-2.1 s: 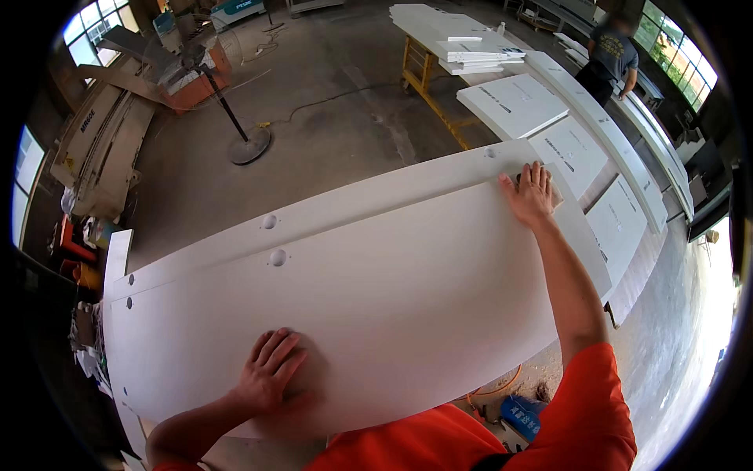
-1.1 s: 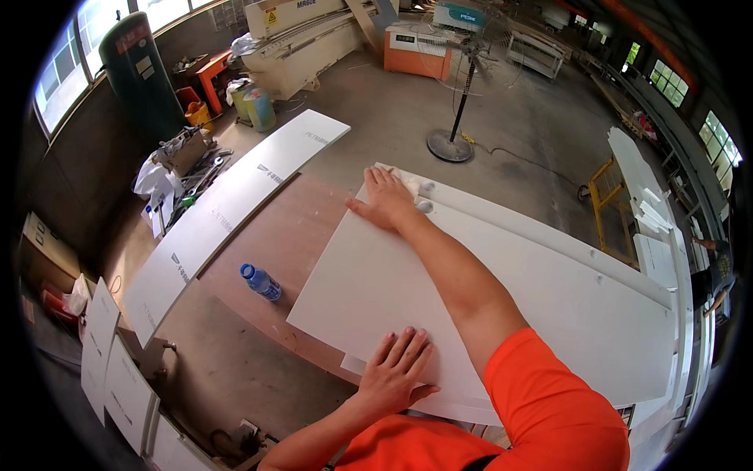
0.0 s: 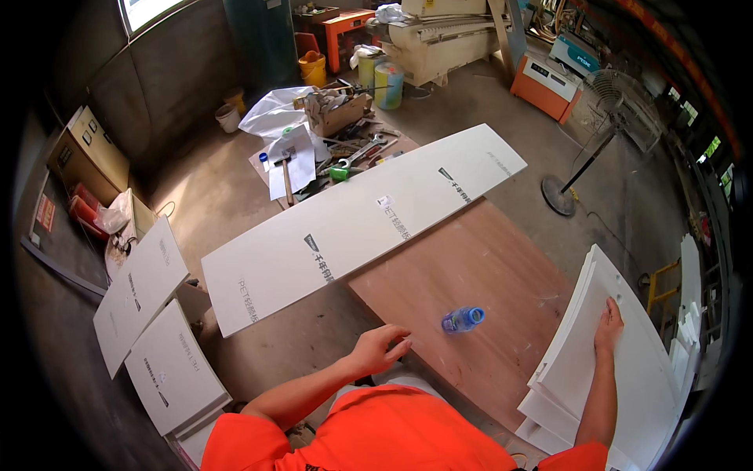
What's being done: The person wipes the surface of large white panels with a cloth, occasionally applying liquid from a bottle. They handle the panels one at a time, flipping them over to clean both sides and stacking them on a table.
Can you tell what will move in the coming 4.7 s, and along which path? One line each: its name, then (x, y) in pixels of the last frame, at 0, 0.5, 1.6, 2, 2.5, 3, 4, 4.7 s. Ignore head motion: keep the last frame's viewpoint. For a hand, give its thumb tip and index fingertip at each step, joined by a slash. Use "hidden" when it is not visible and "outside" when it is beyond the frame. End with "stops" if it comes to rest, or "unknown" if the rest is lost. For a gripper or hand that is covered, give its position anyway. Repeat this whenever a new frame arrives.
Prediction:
small off-white cloth: (601, 310) (591, 314) (427, 248) (410, 232) (399, 219) (385, 213) hidden hidden
left hand: (408, 343)/(407, 333) (319, 203)/(318, 199) (323, 180)/(324, 178) (324, 179)/(326, 174) (307, 186)/(300, 177) (277, 182)/(279, 183) (280, 187)/(282, 186) (279, 188)/(280, 187)
right hand: (607, 313)/(609, 299) (597, 311)/(598, 303) (425, 247)/(429, 235) (399, 235)/(401, 224) (383, 225)/(387, 214) (375, 219)/(377, 208) (346, 191)/(354, 178) (347, 191)/(348, 180)

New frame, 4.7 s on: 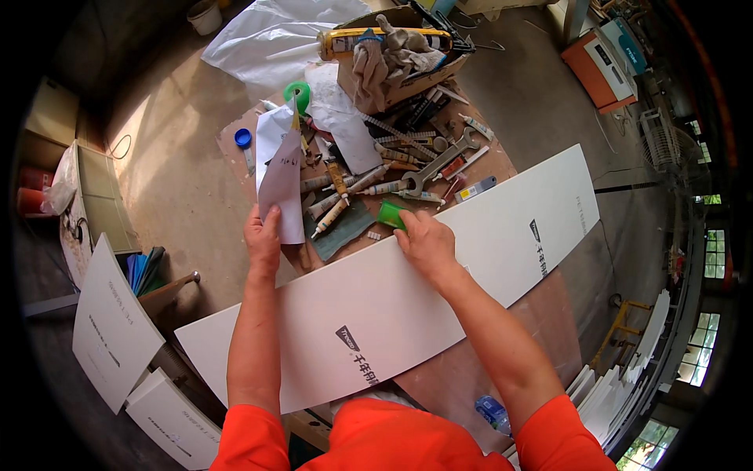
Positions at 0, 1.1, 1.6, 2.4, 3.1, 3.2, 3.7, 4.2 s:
small off-white cloth: hidden hidden hidden (429, 193) (459, 183) (463, 182) (483, 175) (448, 189)
flat rectangular metal scraper: hidden hidden (414, 140) (410, 138) (411, 136) (410, 137) (507, 138) (454, 141)
crumpled gray squeeze tube: hidden hidden (385, 191) (384, 183) (380, 161) stops
right hand: (399, 235)/(403, 213) (371, 161)/(385, 153) (418, 153)/(430, 144) (387, 198)/(386, 196) (403, 159)/(416, 157) (408, 156)/(422, 157) (491, 148)/(490, 155) (448, 158)/(451, 164)

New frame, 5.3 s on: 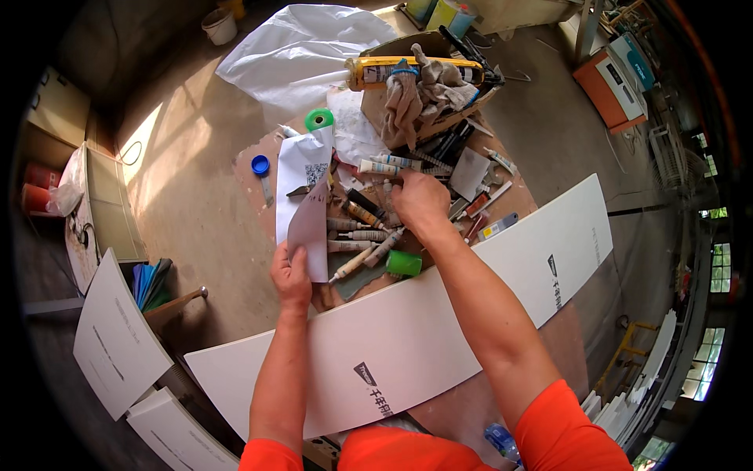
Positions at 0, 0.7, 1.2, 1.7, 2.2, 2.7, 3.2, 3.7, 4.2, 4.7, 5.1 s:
small off-white cloth: hidden hidden hidden hidden (413, 236) (417, 263) (380, 281) (433, 400) outside outside outside
white paper sheet with QR code: (304, 203) (308, 198) (323, 201) (326, 201) (358, 207) (387, 210) (362, 202) (362, 202) (362, 202) (362, 202) hidden
wooden-handled hammer: (302, 195) (308, 209) (315, 212) (317, 214) (358, 211) (322, 198) (322, 190) (314, 218) (314, 218) (314, 218) hidden
left hand: (300, 248)/(301, 238) (317, 255)/(313, 237) (342, 260)/(333, 244) (339, 254)/(325, 230) (356, 253)/(354, 229) (325, 226)/(317, 209) (312, 218)/(308, 201) (397, 250)/(384, 220) (472, 203)/(466, 157) outside unknown
right hand: (396, 188)/(401, 180) (394, 240)/(413, 231) (341, 186)/(348, 191) (365, 219)/(377, 203) (408, 208)/(414, 210) (414, 234)/(416, 240) (373, 249)/(376, 249) (433, 397)/(418, 359) outside/(539, 470) outside outside

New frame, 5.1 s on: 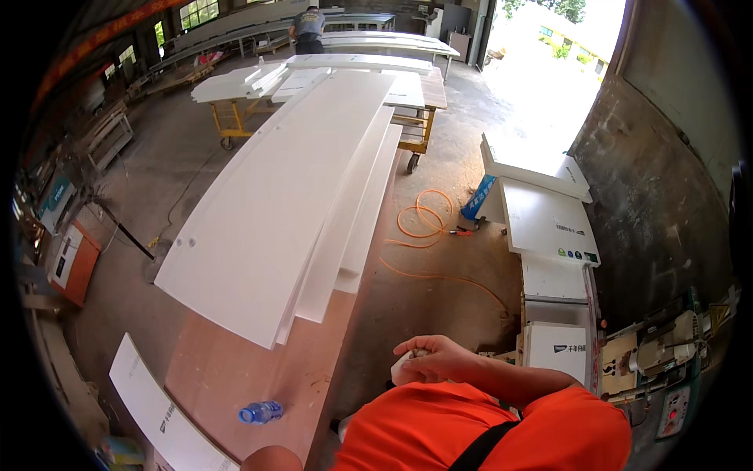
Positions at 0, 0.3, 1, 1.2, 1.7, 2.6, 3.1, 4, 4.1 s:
small off-white cloth: (406, 367) (446, 311) (506, 225) (514, 183) (488, 136) (466, 105) (458, 96) (397, 88) (390, 84)
left hand: outside (373, 384)/(400, 377) (485, 157)/(481, 141) (499, 116)/(501, 123) (469, 75)/(483, 86) (454, 64)/(456, 64) (396, 109)/(390, 111) (312, 118)/(305, 123) (306, 119)/(299, 124)
right hand: (404, 365)/(396, 356) (447, 307)/(439, 302) (507, 217)/(503, 216) (516, 177)/(513, 176) (489, 132)/(487, 133) (443, 93)/(441, 94) (456, 92)/(456, 93) (393, 86)/(392, 88) (386, 82)/(386, 84)

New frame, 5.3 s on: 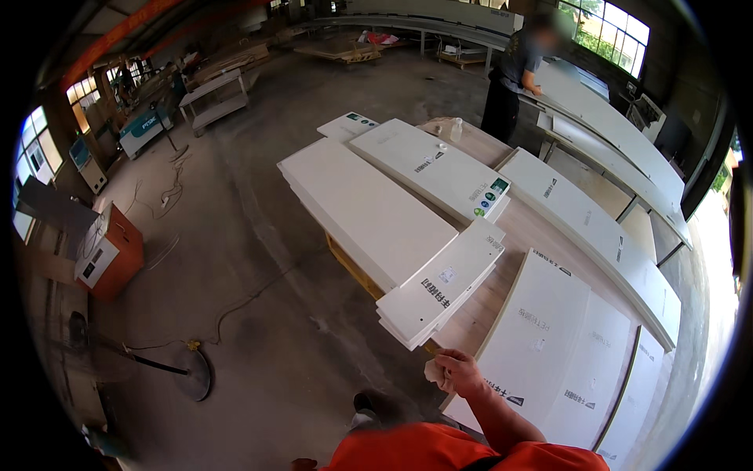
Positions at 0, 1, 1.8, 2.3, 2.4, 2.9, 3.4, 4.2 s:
small off-white cloth: (435, 371) (331, 177) hidden hidden hidden hidden hidden hidden
small filler tube with white nozzle: hidden (432, 126) (432, 126) (442, 136) (444, 138) (431, 115) (274, 162) (179, 331)
left hand: (311, 448)/(313, 451) (219, 253)/(219, 256) (390, 119)/(393, 119) (434, 138)/(446, 136) (438, 140)/(448, 140) (432, 123)/(436, 121) (270, 170)/(274, 174) (190, 332)/(189, 333)
right hand: (439, 361)/(434, 359) (332, 173)/(337, 172) (346, 183)/(350, 181) (341, 185)/(350, 181) (341, 183)/(351, 180) (350, 182)/(352, 184) (277, 167)/(279, 177) (176, 334)/(180, 337)

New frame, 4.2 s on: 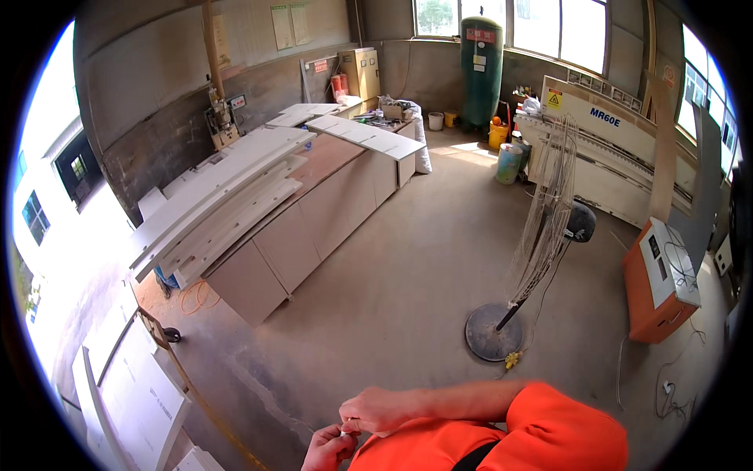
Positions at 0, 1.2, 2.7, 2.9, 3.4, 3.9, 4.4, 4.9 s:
small filler tube with white nozzle: (346, 432) (301, 142) (288, 133) (275, 141) stops
left hand: (347, 436)/(353, 433) (304, 149)/(304, 150) (288, 135)/(291, 138) (275, 142)/(278, 145) stops
right hand: (345, 427)/(355, 423) (309, 147)/(304, 142) (314, 135)/(310, 134) stops

